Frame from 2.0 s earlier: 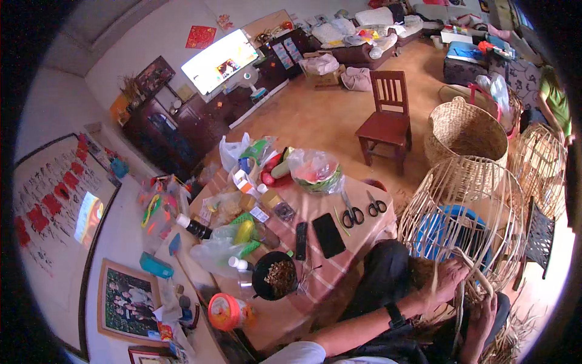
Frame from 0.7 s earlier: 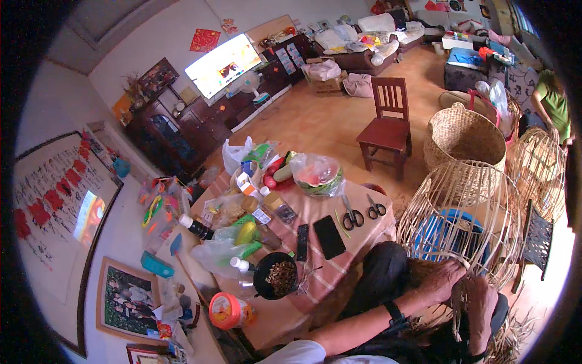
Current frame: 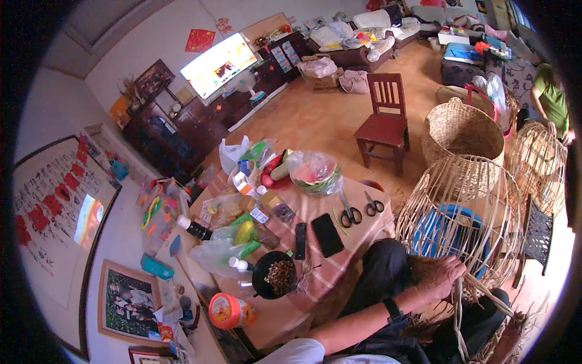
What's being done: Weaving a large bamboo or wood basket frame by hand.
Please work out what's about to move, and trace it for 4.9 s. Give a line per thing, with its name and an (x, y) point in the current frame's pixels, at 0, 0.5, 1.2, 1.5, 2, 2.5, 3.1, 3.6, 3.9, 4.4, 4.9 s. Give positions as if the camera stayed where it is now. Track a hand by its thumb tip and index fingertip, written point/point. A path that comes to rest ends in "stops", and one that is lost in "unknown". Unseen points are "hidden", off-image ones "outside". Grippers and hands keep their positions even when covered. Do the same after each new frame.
dried straw weaving strands: (482, 289) (472, 294) (467, 300) (485, 296) (503, 290) (493, 282) (480, 246) (501, 236) (485, 232) (493, 246) (486, 271)
left hand: (454, 279)/(459, 272) (455, 278)/(467, 262) (455, 283)/(465, 272) (457, 281)/(465, 272) (464, 276)/(468, 269) (455, 282)/(462, 273) (455, 279)/(459, 272) (453, 291)/(469, 273) (463, 285)/(474, 265) (466, 274)/(469, 263) (467, 275)/(476, 260)
right hand: (521, 321)/(524, 312) (459, 316)/(475, 295) (470, 317)/(467, 315) (501, 333)/(498, 331) (473, 298)/(478, 289) (503, 276)/(497, 278) (492, 240)/(486, 240) (494, 242)/(497, 244) (490, 244)/(492, 250) (496, 257)/(500, 254) (485, 287)/(491, 276)

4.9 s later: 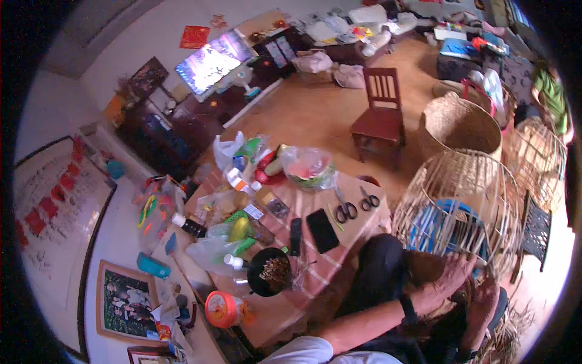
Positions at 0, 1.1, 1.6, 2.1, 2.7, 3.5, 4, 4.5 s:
large bamboo basket frame: (457, 227) (464, 227) (469, 233) (459, 230) (461, 228) (451, 228) (449, 226) (454, 231)
dried straw weaving strands: (482, 266) (499, 274) (502, 279) (462, 301) (443, 288) (436, 290) (455, 280) (464, 286)
left hand: (462, 270)/(471, 254) (461, 274)/(476, 263) (459, 261)/(465, 260) (454, 281)/(465, 267) (425, 273)/(448, 255) (434, 259)/(443, 254) (436, 274)/(445, 260) (441, 266)/(442, 260)
right hand: (481, 281)/(487, 270) (517, 266)/(504, 269) (499, 273)/(487, 287) (481, 276)/(470, 279) (466, 264)/(454, 269) (428, 305)/(430, 296) (467, 293)/(458, 287) (547, 279)/(543, 268)

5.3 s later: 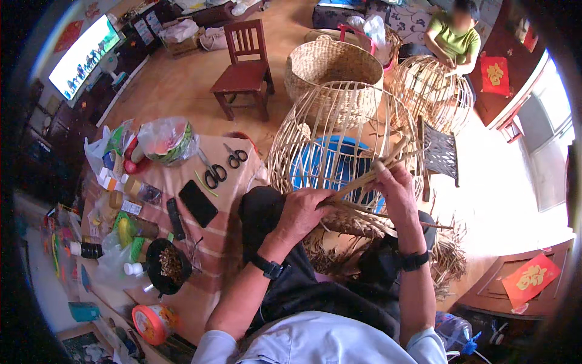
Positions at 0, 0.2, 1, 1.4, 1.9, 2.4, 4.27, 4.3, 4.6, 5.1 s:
dried straw weaving strands: (366, 178) (366, 180) (363, 166) (355, 162) (348, 152) (360, 165) (352, 153) (352, 153) (356, 165) (356, 178)
left hand: (330, 208)/(331, 193) (332, 204)/(331, 193) (329, 192)/(331, 186) (337, 189)/(331, 193) (340, 190)/(333, 194) (339, 190)/(331, 197) (342, 197)/(347, 188) (341, 197)/(347, 188) (341, 200)/(343, 189) (343, 194)/(343, 186)
right hand: (379, 164)/(374, 165) (366, 190)/(365, 171) (351, 173)/(350, 176) (352, 166)/(359, 166) (355, 168)/(358, 166) (357, 177)/(357, 165) (359, 171)/(360, 164) (359, 171)/(360, 163) (363, 182)/(361, 167) (365, 187)/(366, 178)

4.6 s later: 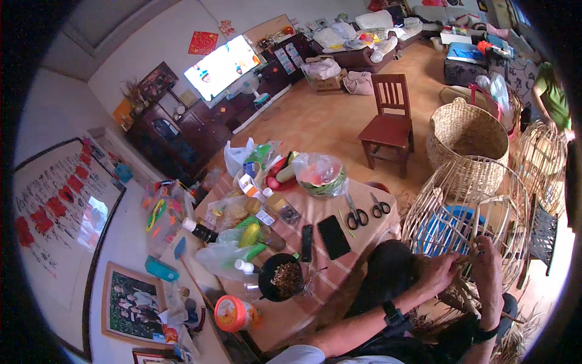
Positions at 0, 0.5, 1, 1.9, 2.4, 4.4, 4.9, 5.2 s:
dried straw weaving strands: (475, 238) (472, 251) (471, 266) (463, 262) (461, 276) (488, 258) (471, 248) (459, 262)
left hand: (453, 268)/(457, 259) (457, 263)/(459, 256) (449, 273)/(455, 262) (449, 267)/(452, 263) (448, 265)/(447, 264) (445, 277)/(456, 258) (445, 281)/(459, 263) (449, 280)/(456, 271)
right hand: (476, 256)/(478, 241) (476, 261)/(479, 252) (475, 278)/(484, 268) (459, 278)/(466, 275) (455, 292)/(453, 296) (479, 260)/(479, 260) (467, 254)/(473, 251) (466, 275)/(466, 269)

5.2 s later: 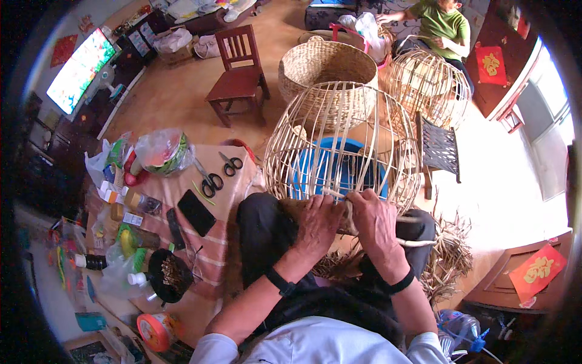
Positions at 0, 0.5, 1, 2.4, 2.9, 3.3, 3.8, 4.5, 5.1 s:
dried straw weaving strands: (340, 196) (336, 192) (366, 207) (353, 235) (394, 240) (386, 216) (393, 172) (390, 186) (387, 188)
left hand: (337, 216)/(341, 205) (329, 218)/(339, 205) (327, 212)/(338, 200) (346, 208)/(357, 204) (346, 221)/(349, 213) (345, 214)/(348, 205) (355, 214)/(357, 206) (357, 206)/(359, 199) (364, 204)/(360, 200)
right hand: (354, 207)/(352, 200) (346, 212)/(350, 195) (369, 209)/(374, 202) (355, 264)/(358, 256) (427, 259)/(412, 275) (366, 225)/(369, 216) (385, 172)/(383, 174) (390, 182)/(393, 163) (404, 190)/(404, 186)

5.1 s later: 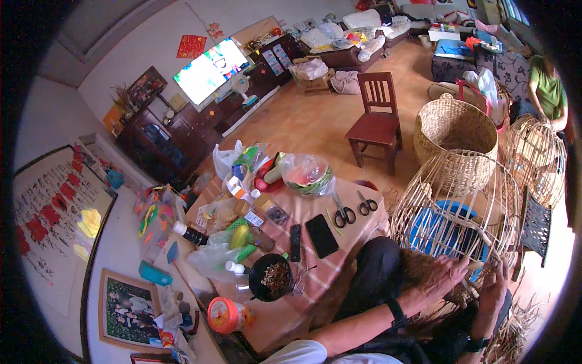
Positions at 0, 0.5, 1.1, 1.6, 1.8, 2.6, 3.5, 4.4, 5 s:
dried straw weaving strands: (486, 259) (470, 296) (465, 286) (482, 272) (481, 255) (472, 253) (452, 287) (443, 282) (452, 293)
left hand: (465, 270)/(463, 265) (463, 279)/(464, 269) (462, 273)/(463, 265) (469, 264)/(468, 257) (463, 252)/(462, 248) (446, 264)/(454, 252) (449, 265)/(450, 262) (444, 259)/(448, 258) (440, 277)/(453, 266)
right hand: (499, 265)/(500, 261) (460, 307)/(465, 299) (477, 284)/(473, 286) (483, 273)/(479, 280) (483, 269)/(480, 274) (482, 272)/(481, 266) (457, 305)/(460, 292) (430, 300)/(447, 293) (457, 314)/(454, 320)

